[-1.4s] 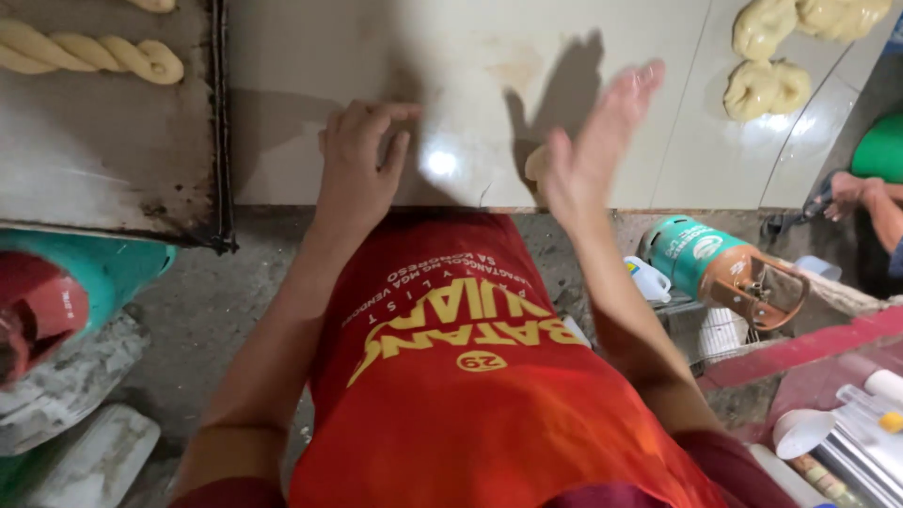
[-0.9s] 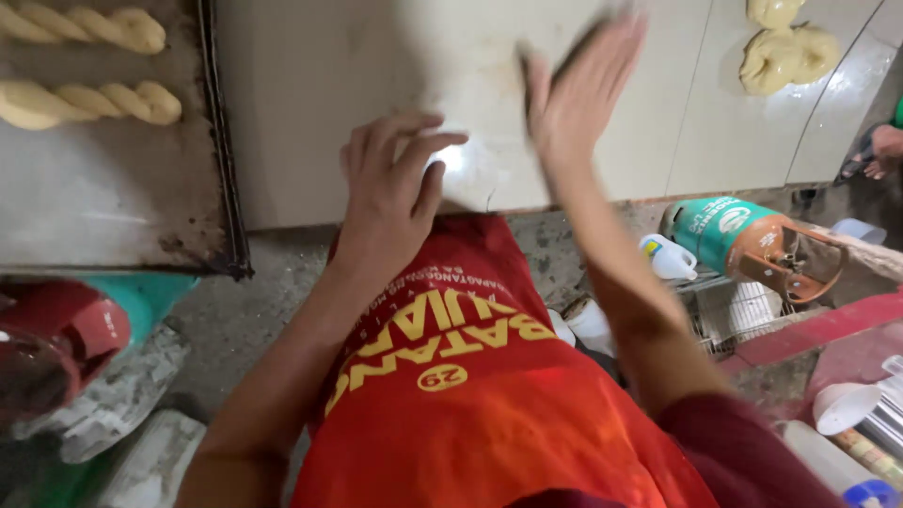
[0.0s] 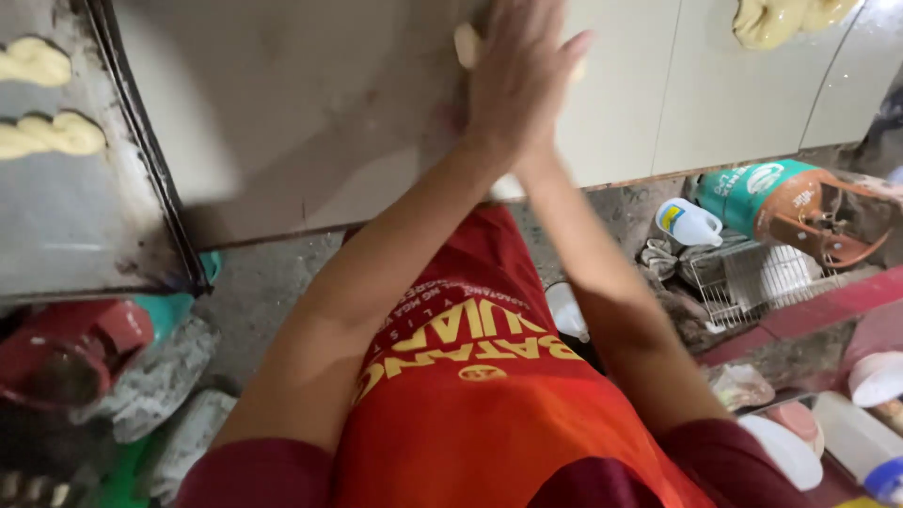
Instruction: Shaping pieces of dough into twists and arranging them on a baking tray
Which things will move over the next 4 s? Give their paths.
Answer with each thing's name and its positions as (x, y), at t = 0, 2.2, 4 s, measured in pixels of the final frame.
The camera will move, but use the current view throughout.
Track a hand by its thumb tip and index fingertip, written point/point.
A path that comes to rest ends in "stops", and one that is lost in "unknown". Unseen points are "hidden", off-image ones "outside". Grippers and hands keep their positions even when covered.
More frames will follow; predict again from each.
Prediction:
dough piece shaped into a twist: (519, 56) (480, 124) (479, 173)
left hand: (592, 39)/outside (417, 146)/(373, 113) (503, 206)/(490, 171)
right hand: (474, 156)/(519, 111) (520, 146)/(567, 67) (503, 234)/(501, 174)

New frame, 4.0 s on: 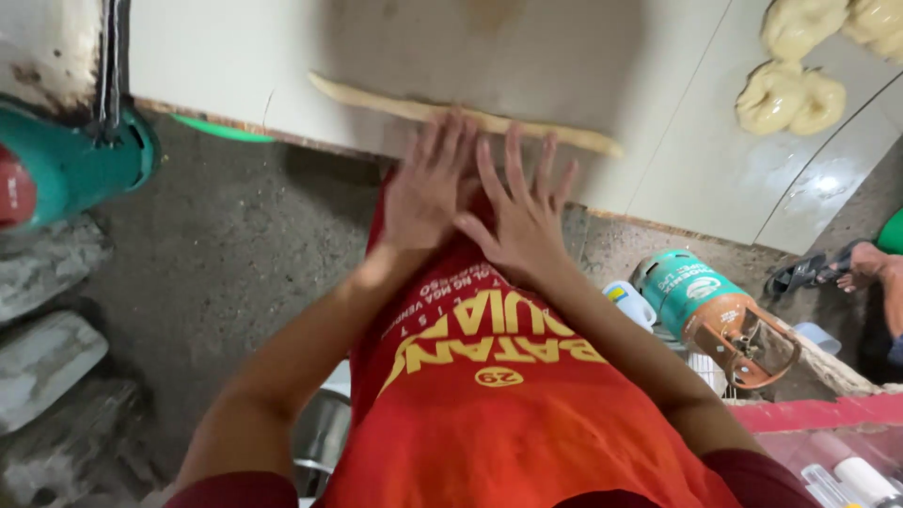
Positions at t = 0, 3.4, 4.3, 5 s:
dough piece shaped into a twist: (466, 119) (460, 85) hidden (467, 43)
left hand: (477, 167)/(479, 118) (413, 93)/(357, 23) unknown
right hand: (466, 194)/(488, 128) (481, 154)/(566, 87) unknown

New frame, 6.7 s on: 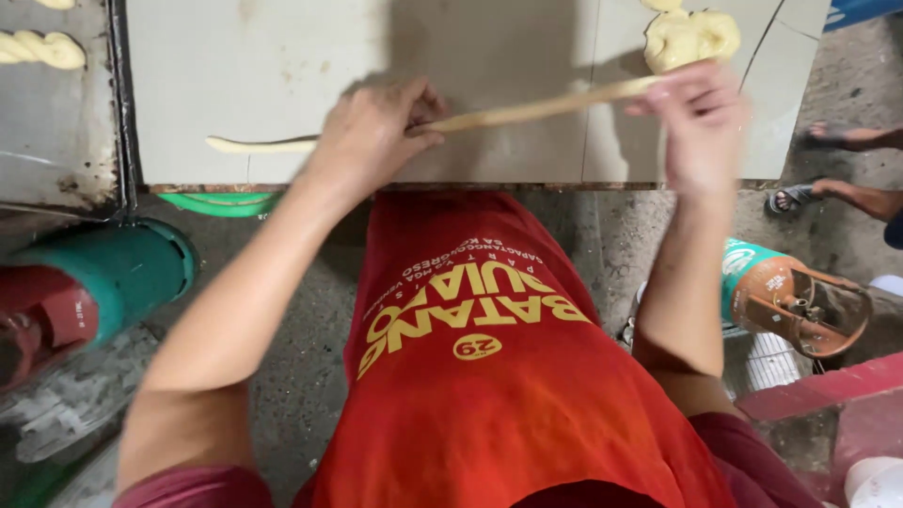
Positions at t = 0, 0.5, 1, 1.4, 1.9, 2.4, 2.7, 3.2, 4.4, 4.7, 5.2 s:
dough piece shaped into a twist: (444, 126) (445, 136) (393, 140) (389, 95) (391, 43) (406, 20) (425, 31) (415, 28) (296, 37) (4, 121) (12, 127)
left hand: (440, 136)/(437, 116) (431, 160)/(415, 146) (351, 128)/(340, 134) (335, 38)/(309, 35) outside unknown
right hand: (646, 89)/(656, 92) (578, 83)/(591, 67) (437, 156)/(432, 99) (357, 114)/(373, 30) (395, 101)/(415, 22) (447, 32)/outside (500, 36)/(506, 26) (480, 34)/(463, 27) (355, 42)/(360, 26) (87, 114)/(91, 114) outside

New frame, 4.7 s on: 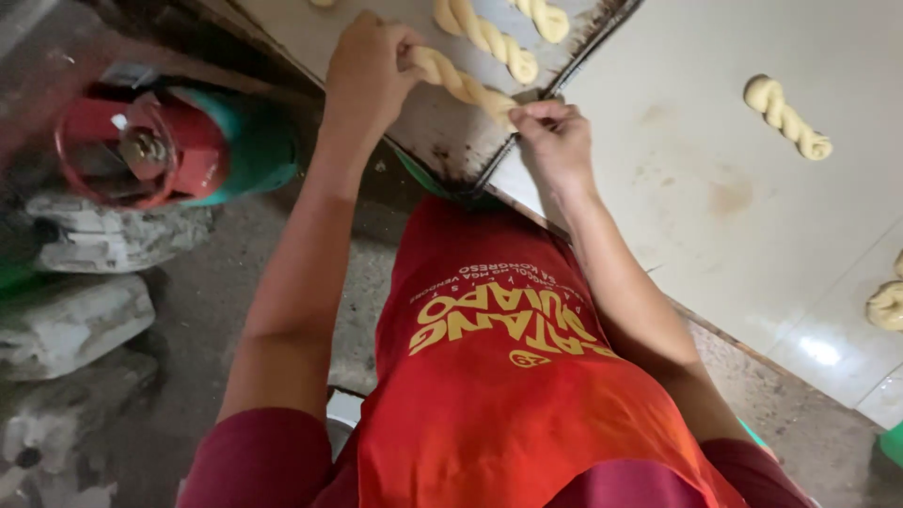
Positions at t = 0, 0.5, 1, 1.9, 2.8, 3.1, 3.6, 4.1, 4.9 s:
twisted dough piece: (787, 117) (787, 117) (784, 122) (264, 4) (292, 12) (292, 12) (292, 12) (292, 12) hidden
dough piece shaped into a twist: (886, 303) (886, 303) (886, 303) (886, 303) (886, 303) (886, 303) (886, 303) (896, 279) (764, 182)
left hand: (425, 60)/(418, 44) (604, 90)/(652, 48) (773, 97)/(776, 93) outside outside outside outside/(324, 0) (710, 261)/(729, 243) (762, 276)/(780, 221)
right hand: (514, 113)/(518, 115) (797, 168)/(809, 162) (813, 151)/(833, 152) (307, 32)/(312, 41) outside (376, 102)/(373, 89) (819, 288)/(866, 298) (890, 301)/outside (795, 173)/(812, 142)

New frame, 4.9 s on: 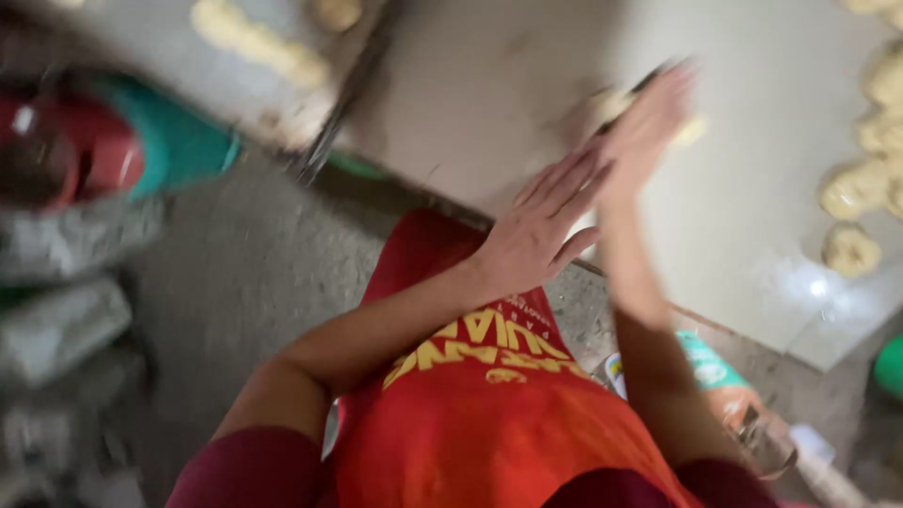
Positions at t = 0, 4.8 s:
dough piece shaped into a twist: (649, 117) (599, 185)
left hand: (603, 229)/(610, 165) (486, 132)/(495, 88)
right hand: (682, 102)/(686, 63) (673, 238)/(710, 210)

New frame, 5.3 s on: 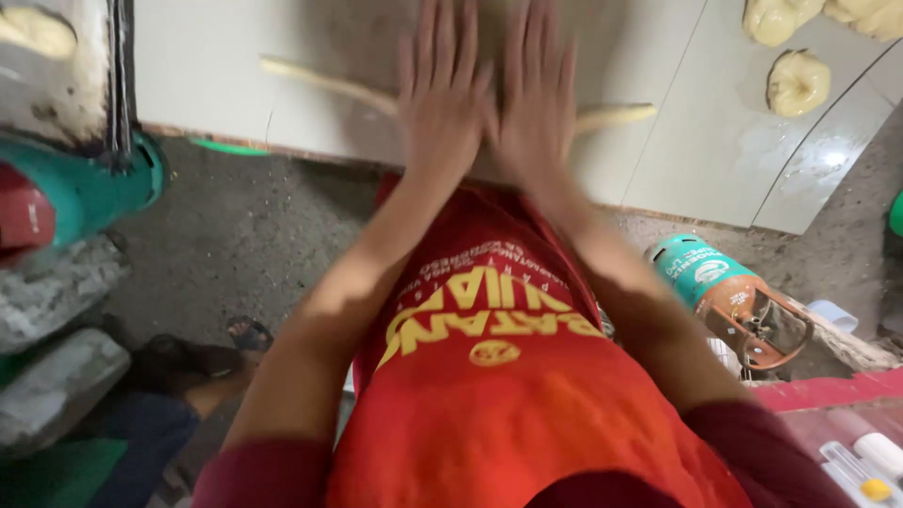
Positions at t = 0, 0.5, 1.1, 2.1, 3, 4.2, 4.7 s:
dough piece shaped into a twist: (459, 113) (465, 148) (496, 58) (500, 75) (487, 129) (459, 83) outside
left hand: (479, 68)/(467, 13) (396, 87)/(361, 33) outside (378, 21)/outside (522, 152)/(523, 123) (420, 47)/(395, 38) unknown
right hand: (484, 79)/(531, 11) (555, 124)/(621, 70) (669, 20)/(695, 8) unknown

